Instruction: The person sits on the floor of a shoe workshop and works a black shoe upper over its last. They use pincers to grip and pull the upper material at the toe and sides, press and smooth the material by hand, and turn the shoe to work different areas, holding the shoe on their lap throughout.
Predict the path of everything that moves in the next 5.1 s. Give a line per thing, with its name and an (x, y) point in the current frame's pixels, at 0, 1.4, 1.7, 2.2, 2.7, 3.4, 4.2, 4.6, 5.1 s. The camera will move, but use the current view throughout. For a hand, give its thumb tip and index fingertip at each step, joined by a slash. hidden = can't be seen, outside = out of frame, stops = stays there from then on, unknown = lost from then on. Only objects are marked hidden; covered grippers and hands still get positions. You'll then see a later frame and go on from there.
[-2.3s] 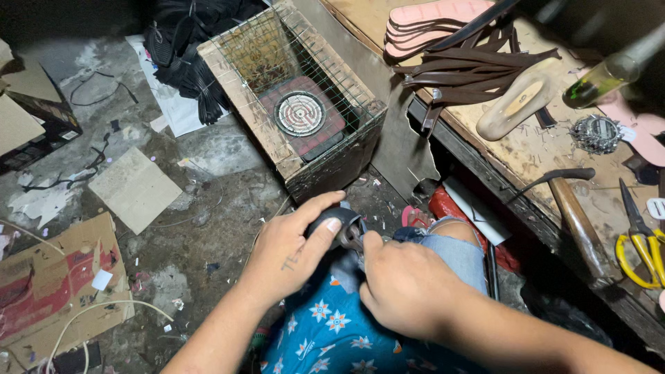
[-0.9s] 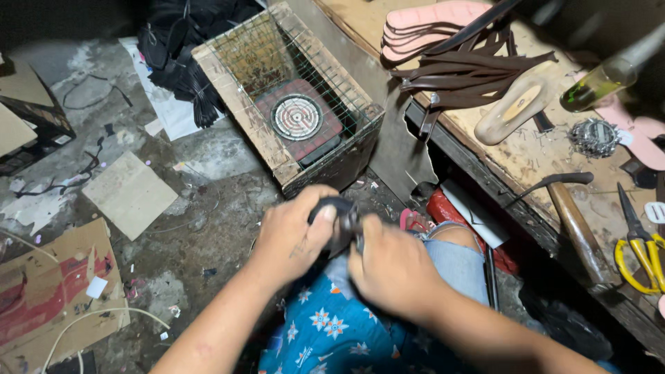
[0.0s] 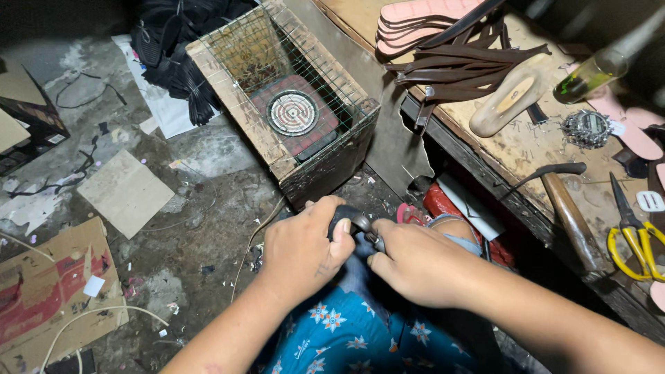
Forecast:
black shoe on a last: (346, 220) (327, 217) (325, 225) (333, 228) (329, 227) (329, 225) (328, 227) (318, 225) (320, 226)
grey-handled pincers: (373, 237) (349, 240) (344, 258) (365, 250) (352, 255) (350, 255) (354, 254) (339, 263) (342, 252)
left hand: (345, 226)/(340, 207) (327, 218)/(327, 207) (323, 224)/(330, 202) (333, 233)/(330, 216) (338, 226)/(332, 217) (339, 228)/(326, 214) (333, 230)/(321, 218) (318, 228)/(312, 215) (323, 230)/(311, 219)
right hand: (378, 261)/(382, 243) (338, 245)/(345, 231) (347, 294)/(349, 266) (367, 277)/(362, 240) (365, 287)/(367, 252) (347, 265)/(355, 251) (345, 261)/(348, 262) (332, 286)/(329, 269) (333, 258)/(339, 249)

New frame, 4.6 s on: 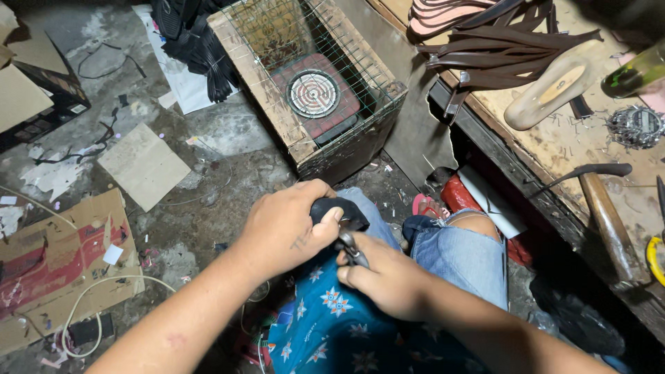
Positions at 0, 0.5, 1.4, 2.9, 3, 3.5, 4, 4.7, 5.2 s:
black shoe on a last: (337, 214) (339, 214) (336, 217) (322, 207) (323, 209) (321, 217) (385, 237) (393, 248) (394, 241)
grey-handled pincers: (354, 252) (357, 242) (363, 258) (331, 233) (326, 236) (518, 196) outside outside outside
cobbler's hammer with wooden handle: (605, 210) (605, 210) (605, 210) (605, 210) (605, 210) (605, 210) (605, 210) (470, 216) (491, 245)
left hand: (337, 217)/(330, 203) (342, 219)/(329, 207) (337, 229)/(328, 211) (321, 214)/(294, 209) (319, 215)/(291, 210) (312, 231)/(286, 210) (352, 217)/(334, 209) (361, 247)/(366, 225) (364, 234)/(361, 225)
right hand: (346, 276)/(344, 258) (349, 247)/(355, 238) (342, 261)/(343, 268) (323, 241)/(337, 239) (319, 238)/(337, 234) (517, 217)/(530, 193) (614, 223)/(648, 216) (484, 257)/(476, 223) (445, 267)/(449, 255)

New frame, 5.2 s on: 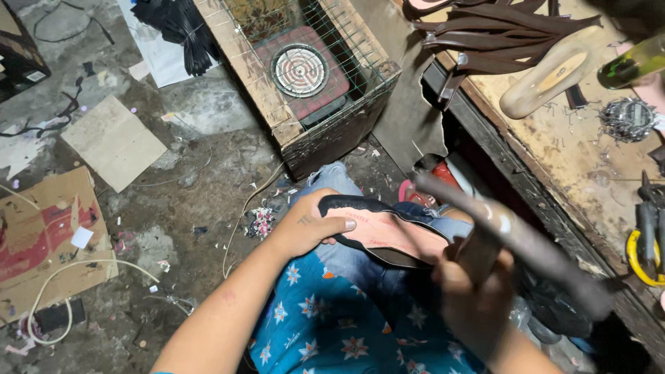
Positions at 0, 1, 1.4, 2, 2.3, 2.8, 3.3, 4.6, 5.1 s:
black shoe on a last: (382, 231) (380, 224) (370, 220) (347, 226) (357, 219) (415, 238) (399, 246) (414, 258) (405, 248)
cobbler's hammer with wooden handle: (486, 241) (478, 245) (411, 256) (463, 209) (482, 237) (545, 256) (507, 298) (553, 268) (577, 271)
left hand: (351, 223)/(349, 213) (353, 224)/(350, 210) (354, 221)/(349, 206) (354, 236)/(356, 205) (374, 223)/(370, 190) (427, 257)/(447, 217) (416, 254)/(428, 228) (420, 268)/(432, 235) (422, 257)/(433, 234)
right hand: (433, 258)/(437, 245) (415, 254)/(423, 244) (377, 259)/(373, 234) (462, 237)/(464, 188) (467, 259)/(484, 214) (510, 280)/(522, 262) (465, 316)/(491, 300) (489, 268)/(484, 276) (503, 276)/(495, 265)

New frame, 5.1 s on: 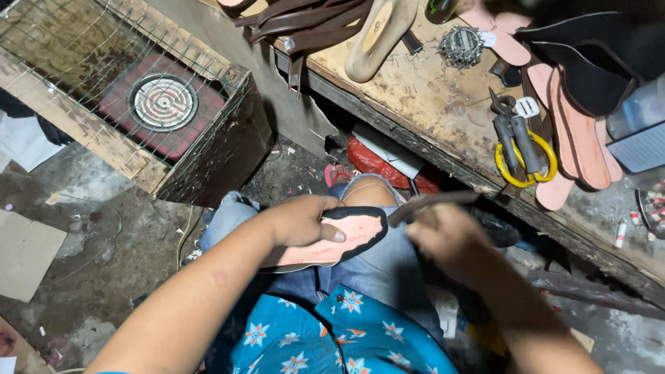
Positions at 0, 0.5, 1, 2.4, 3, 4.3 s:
black shoe on a last: (326, 239) (324, 227) (261, 240) (299, 226) (303, 227) (264, 224)
cobbler's hammer with wooden handle: (432, 212) (448, 234) (343, 228) (393, 206) (391, 195) (350, 207)
left hand: (342, 241)/(349, 214) (321, 237)/(317, 207) (270, 263)/(271, 220) (333, 232)/(331, 201) (336, 235)/(332, 201) (271, 247)/(255, 200)
right hand: (410, 230)/(402, 222) (425, 245)/(426, 242) (344, 242)/(333, 206) (394, 222)/(396, 196) (386, 216)/(390, 197) (355, 197)/(348, 174)

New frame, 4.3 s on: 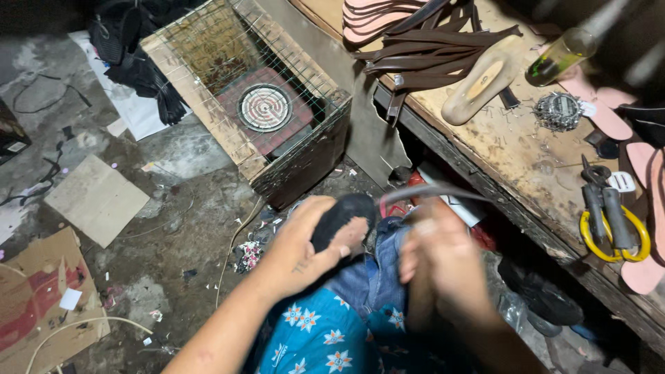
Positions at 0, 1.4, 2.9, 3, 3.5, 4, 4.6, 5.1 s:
black shoe on a last: (343, 229) (352, 241) (343, 205) (355, 222) (371, 224) (371, 259) (356, 229) (366, 268)
cobbler's hammer with wooden handle: (426, 234) (538, 197) stops
left hand: (345, 251)/(341, 206) (351, 246)/(345, 193) (264, 214)/(331, 200) (271, 213)/(327, 204) (360, 228)/(371, 205) (361, 262)/(375, 235) (360, 256)/(348, 230) (374, 232)/(372, 177)
right hand: (426, 227)/(421, 204) (413, 236)/(384, 232) (432, 232)/(400, 214) (453, 212)/(422, 191) (407, 201)/(389, 197) (410, 205)/(397, 183) (390, 233)/(389, 206) (371, 212)/(348, 211)

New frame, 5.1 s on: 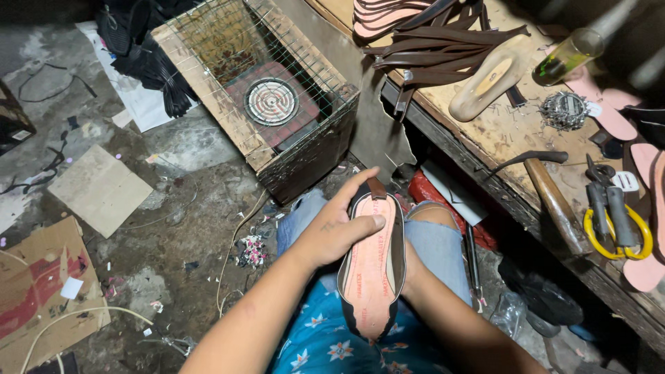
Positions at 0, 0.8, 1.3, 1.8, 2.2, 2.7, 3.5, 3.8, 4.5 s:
black shoe on a last: (371, 260) (357, 238) (319, 208) (320, 204) (343, 205) (348, 207) (328, 213) (337, 226) (339, 210)
grey-handled pincers: (609, 206) (609, 206) (608, 197) (613, 192) (385, 256) (393, 250) (378, 258) (395, 269) (383, 253)
left hand: (381, 223)/(379, 169) (360, 217)/(354, 156) (331, 224)/(308, 159) (332, 230)/(314, 158) (349, 230)/(335, 160) (353, 232)/(337, 162) (334, 247)/(332, 169) (345, 262)/(351, 183) (345, 239)/(347, 167)
right hand: (376, 205)/(353, 204) (443, 211)/(442, 185) (581, 201)/(615, 205) (633, 198)/(578, 182) (384, 281)/(367, 255) (394, 281)/(373, 239) (387, 270)/(367, 268) (401, 287)/(387, 289) (375, 274)/(368, 267)

